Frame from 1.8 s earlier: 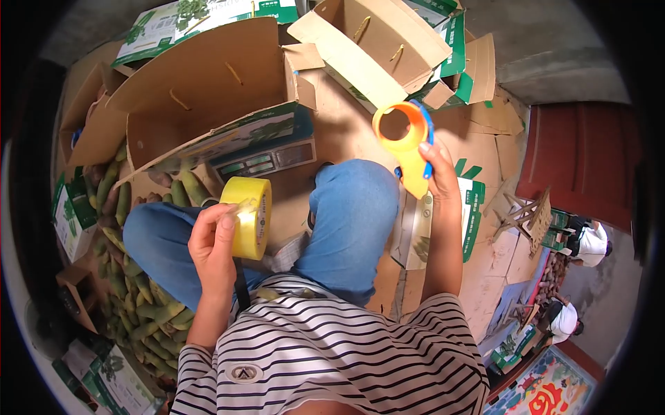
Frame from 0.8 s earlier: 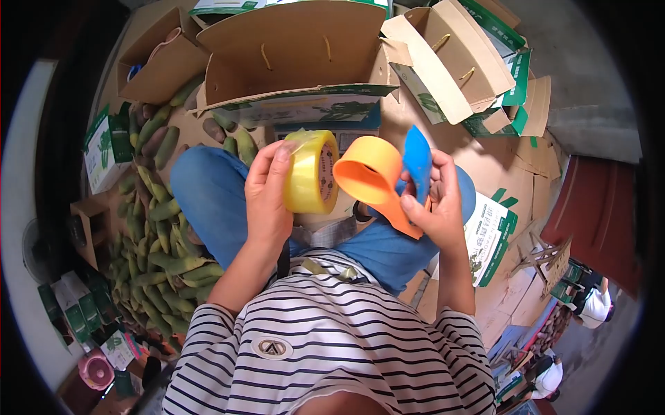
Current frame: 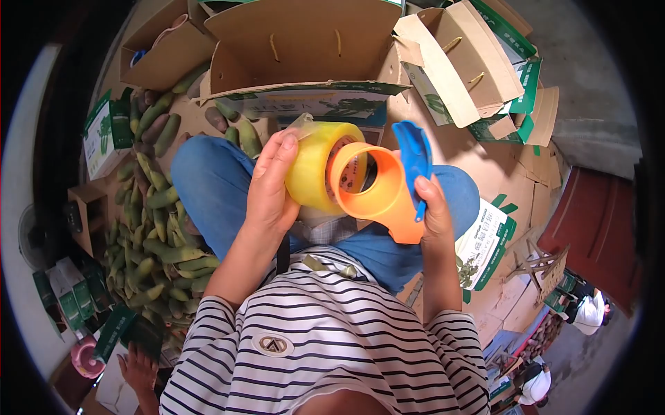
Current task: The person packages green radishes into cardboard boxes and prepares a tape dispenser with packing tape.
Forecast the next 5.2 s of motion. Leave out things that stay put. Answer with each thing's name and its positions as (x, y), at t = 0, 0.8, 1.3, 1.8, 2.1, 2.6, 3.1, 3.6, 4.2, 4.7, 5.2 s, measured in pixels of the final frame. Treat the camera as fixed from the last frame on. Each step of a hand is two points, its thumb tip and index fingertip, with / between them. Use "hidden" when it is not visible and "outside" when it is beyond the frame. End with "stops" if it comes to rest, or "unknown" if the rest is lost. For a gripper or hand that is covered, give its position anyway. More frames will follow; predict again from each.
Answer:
yellowish packing tape roll: (323, 166) (319, 168) (317, 170) (312, 165) (321, 164) (322, 169) (328, 153) (327, 176) (328, 174) (320, 164) (314, 160)
orange and blue tape dispenser: (393, 189) (372, 193) (368, 193) (366, 176) (367, 165) (365, 165) (382, 169) (365, 180) (368, 197) (356, 181) (350, 178)
left hand: (288, 139)/(302, 132) (279, 160)/(294, 152) (282, 156)/(294, 147) (286, 126)/(303, 128) (291, 125)/(305, 125) (292, 131)/(305, 132) (289, 129)/(303, 126) (310, 158)/(322, 157) (299, 156)/(314, 153) (287, 143)/(300, 140) (286, 146)/(300, 141)
right hand: (416, 178)/(397, 155) (395, 206)/(385, 148) (394, 198)/(376, 150) (384, 163)/(363, 150) (386, 147)/(358, 151) (380, 153)/(357, 154) (405, 164)/(379, 159) (393, 175)/(381, 163) (378, 212)/(384, 182) (361, 201)/(376, 162) (337, 204)/(375, 157)

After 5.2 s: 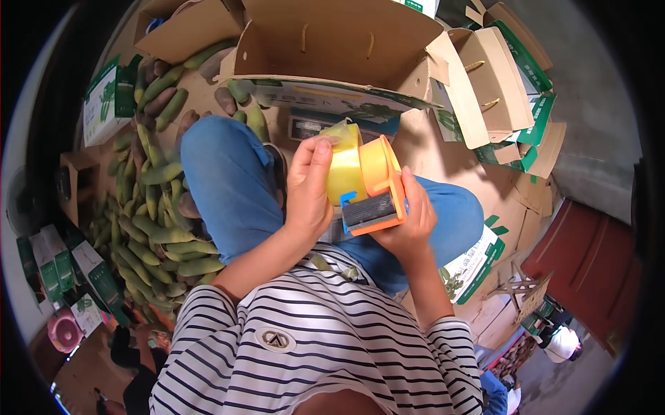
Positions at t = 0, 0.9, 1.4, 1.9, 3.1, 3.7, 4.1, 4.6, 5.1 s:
yellowish packing tape roll: (345, 164) (342, 159) (342, 148) (340, 134) (333, 133) (344, 147) (349, 171) (356, 180) (366, 175)
orange and blue tape dispenser: (376, 187) (396, 166) (383, 168) (363, 159) (363, 169) (370, 177) (372, 191) (372, 203) (386, 206)
left hand: (319, 144)/(333, 142) (320, 125)/(335, 125) (319, 136)/(334, 131) (309, 134)/(323, 126) (346, 156)/(359, 139) (348, 160)/(354, 148) (344, 161)/(342, 141) (350, 158)/(349, 152) (359, 187)/(367, 173)
right hand: (358, 210)/(405, 170) (376, 205)/(413, 178) (356, 199)/(409, 173) (345, 192)/(393, 169) (336, 201)/(381, 167) (343, 212)/(384, 172) (352, 222)/(381, 176) (358, 229)/(386, 181) (362, 234)/(391, 182)

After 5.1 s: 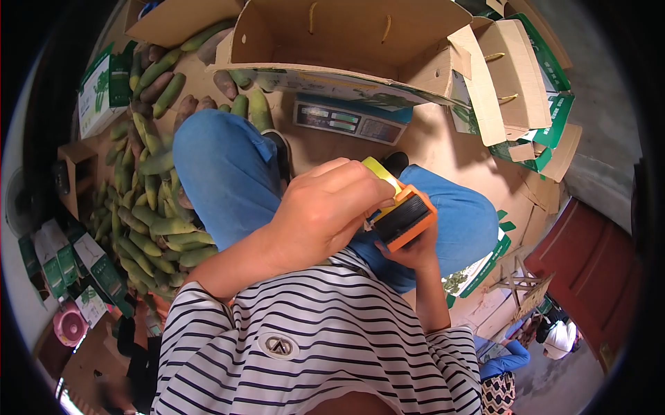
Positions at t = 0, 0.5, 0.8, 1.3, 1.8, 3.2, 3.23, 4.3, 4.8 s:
yellowish packing tape roll: (380, 178) (380, 180) hidden hidden hidden hidden hidden (455, 193) (463, 179)
orange and blue tape dispenser: (401, 215) (404, 218) (398, 215) (399, 213) (388, 215) (381, 149) (379, 149) (482, 176) (496, 162)
scrap of clear tape: hidden hidden hidden hidden hidden hidden hidden (354, 174) (280, 110)
left hand: (377, 206)/(388, 193) (370, 222)/(390, 208) (379, 193)/(392, 183) (396, 185)/(396, 177) (371, 174)/(374, 160) (414, 198)/(425, 191) (419, 209)/(429, 201) (357, 172)/(358, 167) (264, 126)/(272, 98)
right hand: (373, 242)/(408, 190) (375, 243)/(407, 191) (374, 240)/(403, 187) (373, 241)/(401, 186) (381, 244)/(406, 193) (372, 206)/(411, 167) (369, 205)/(406, 166) (468, 182)/(495, 170) (481, 172)/(504, 161)

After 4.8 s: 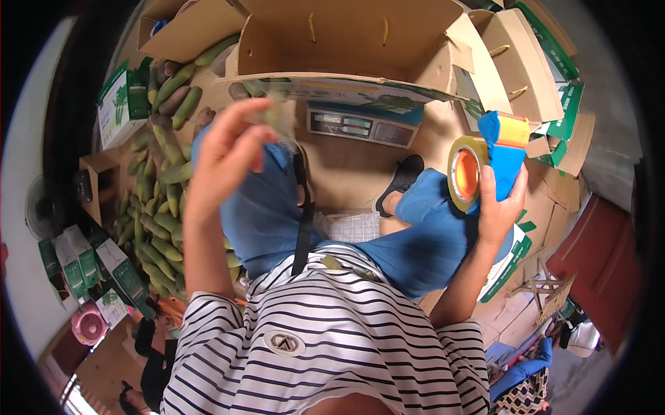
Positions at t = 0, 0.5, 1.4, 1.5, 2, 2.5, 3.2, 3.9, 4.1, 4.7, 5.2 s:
yellowish packing tape roll: (468, 174) (472, 169) (468, 168) (467, 168) (469, 168) (443, 170) (396, 174) (326, 265) (361, 244) (460, 175) (419, 129)
orange and blue tape dispenser: (501, 154) (502, 151) (498, 148) (498, 148) (501, 151) (439, 184) (392, 204) (353, 244) (348, 245) (439, 199) (392, 148)
scrap of clear tape: (279, 116) (215, 156) (235, 173) (237, 174) (246, 182) hidden hidden hidden hidden hidden hidden
left hand: (264, 131)/(270, 106) (216, 156)/(211, 148) (227, 193)/(224, 184) (227, 194)/(226, 183) (226, 186)/(217, 175) (259, 155)/(249, 129) (363, 177)/(371, 174) (323, 212)/(322, 211) (302, 209)/(303, 208) (308, 146)/(307, 140) (248, 111)/(250, 106)
right hand: (485, 165)/(510, 153) (498, 162)/(512, 153) (492, 160)/(510, 150) (490, 159)/(509, 151) (493, 164)/(514, 156) (415, 213)/(465, 166) (392, 235)/(412, 180) (355, 287)/(326, 241) (354, 290)/(341, 231) (445, 232)/(470, 212) (402, 181)/(424, 152)

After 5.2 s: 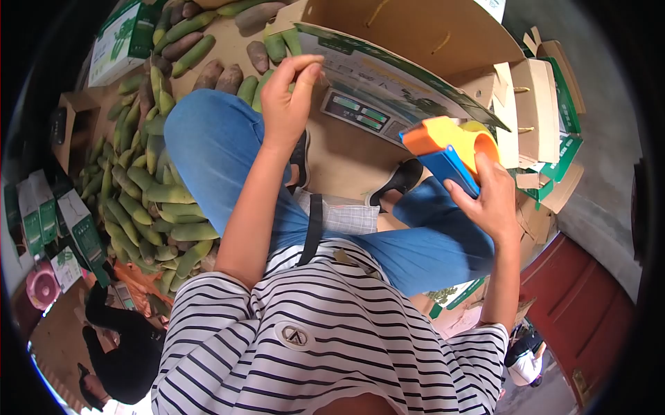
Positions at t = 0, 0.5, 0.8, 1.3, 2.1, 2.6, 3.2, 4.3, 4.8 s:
yellowish packing tape roll: (476, 143) (443, 99) (442, 95) (440, 93) (442, 94) (440, 86) (440, 87) hidden hidden
orange and blue tape dispenser: (447, 151) (405, 102) (402, 97) (407, 99) (410, 91) (407, 86) (408, 86) (444, 103) (471, 115)
left hand: (316, 67)/(319, 62) (290, 34)/(288, 30) (290, 33)/(287, 28) (295, 30)/(293, 22) (303, 28)/(298, 20) (304, 22)/(298, 14) (312, 26)/(307, 19) (313, 30)/(313, 23) (316, 29)/(313, 29)
right hand: (450, 184)/(474, 164) (402, 132)/(430, 122) (398, 125)/(429, 118) (401, 128)/(430, 115) (405, 118)/(435, 116) (403, 112)/(432, 111) (404, 112)/(434, 115) (440, 124)/(466, 120) (466, 134)/(491, 136)

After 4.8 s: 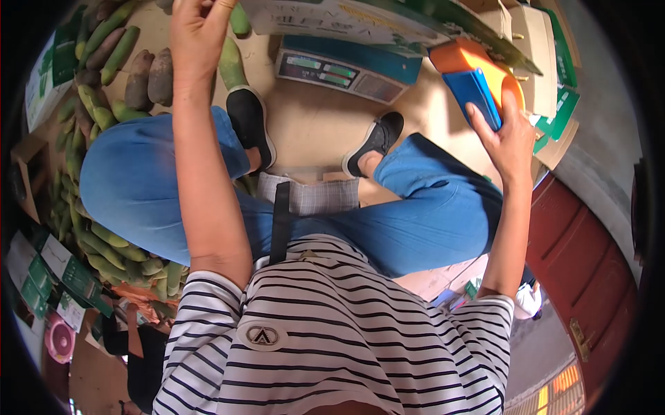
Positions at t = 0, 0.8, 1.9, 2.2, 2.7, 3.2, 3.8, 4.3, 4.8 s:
yellowish packing tape roll: hidden (503, 84) (510, 83) (510, 85) (512, 74) (536, 90) (549, 109) (547, 108) (547, 115)
orange and blue tape dispenser: (474, 81) (470, 68) (477, 72) (478, 71) (480, 64) (508, 84) (529, 105) stops
large green-printed cardboard box: (369, 21) (369, 21) outside outside outside outside outside outside outside
left hand: outside outside outside (412, 16)/outside (411, 16)/outside (407, 19)/outside (405, 23)/outside (402, 19)/outside (492, 61)/(523, 48)
right hand: (468, 106)/(499, 109) (457, 89)/(491, 99) (464, 89)/(492, 91) (465, 90)/(492, 92) (477, 88)/(500, 84) (511, 109)/(527, 100) (535, 122)/(542, 111) (531, 116)/(540, 112) (525, 120)/(538, 109)

